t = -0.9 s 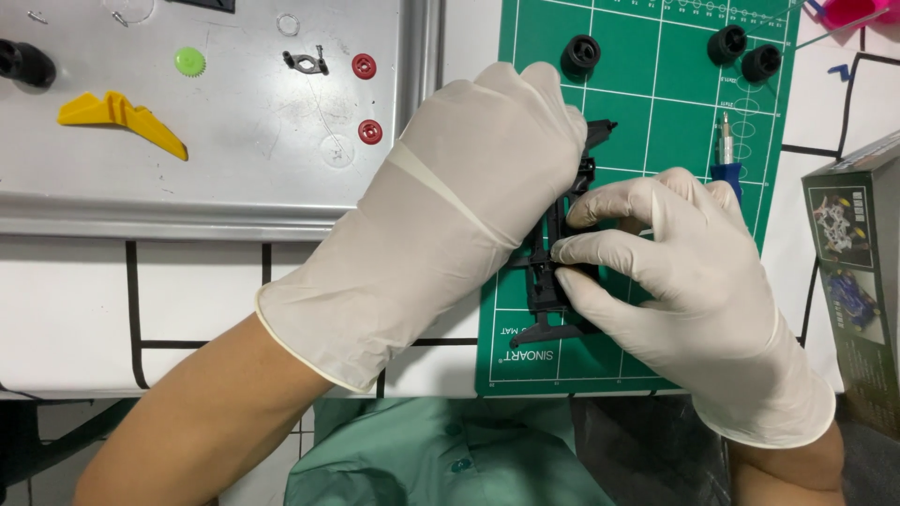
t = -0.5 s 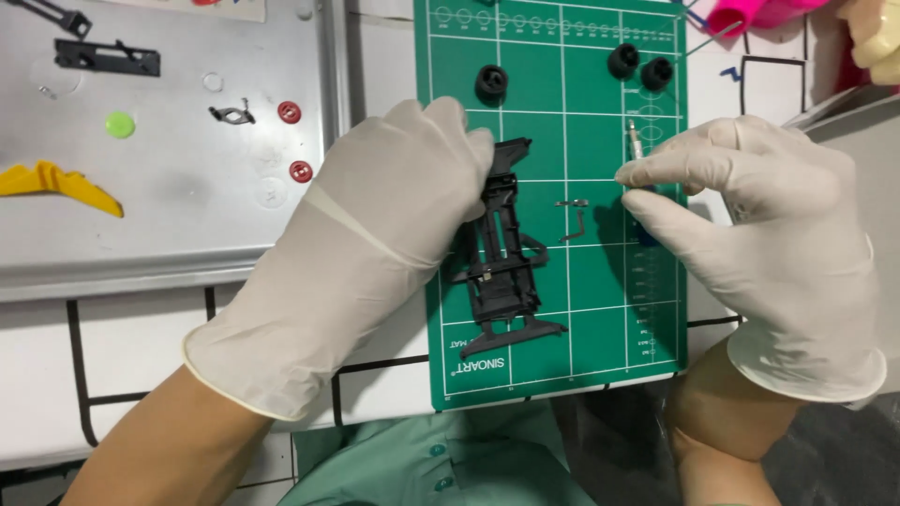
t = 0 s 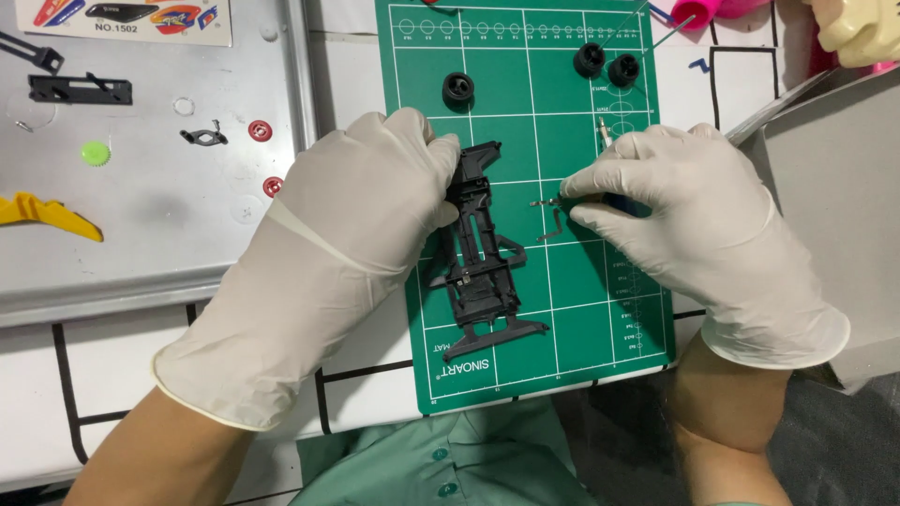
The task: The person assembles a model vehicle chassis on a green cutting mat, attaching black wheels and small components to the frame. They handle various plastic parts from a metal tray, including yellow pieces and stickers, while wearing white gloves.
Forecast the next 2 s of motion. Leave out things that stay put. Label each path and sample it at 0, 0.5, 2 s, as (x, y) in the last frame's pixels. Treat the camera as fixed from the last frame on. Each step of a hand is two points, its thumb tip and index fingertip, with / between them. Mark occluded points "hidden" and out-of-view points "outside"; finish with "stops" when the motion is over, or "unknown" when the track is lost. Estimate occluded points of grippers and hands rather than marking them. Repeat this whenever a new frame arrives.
black plastic model chassis: (480, 250) (480, 251) (481, 304)
left hand: (439, 200)/(418, 178) (439, 200)/(417, 180) (515, 215)/(475, 239)
right hand: (574, 214)/(568, 190) (566, 218)/(566, 207) (540, 249)/(545, 222)

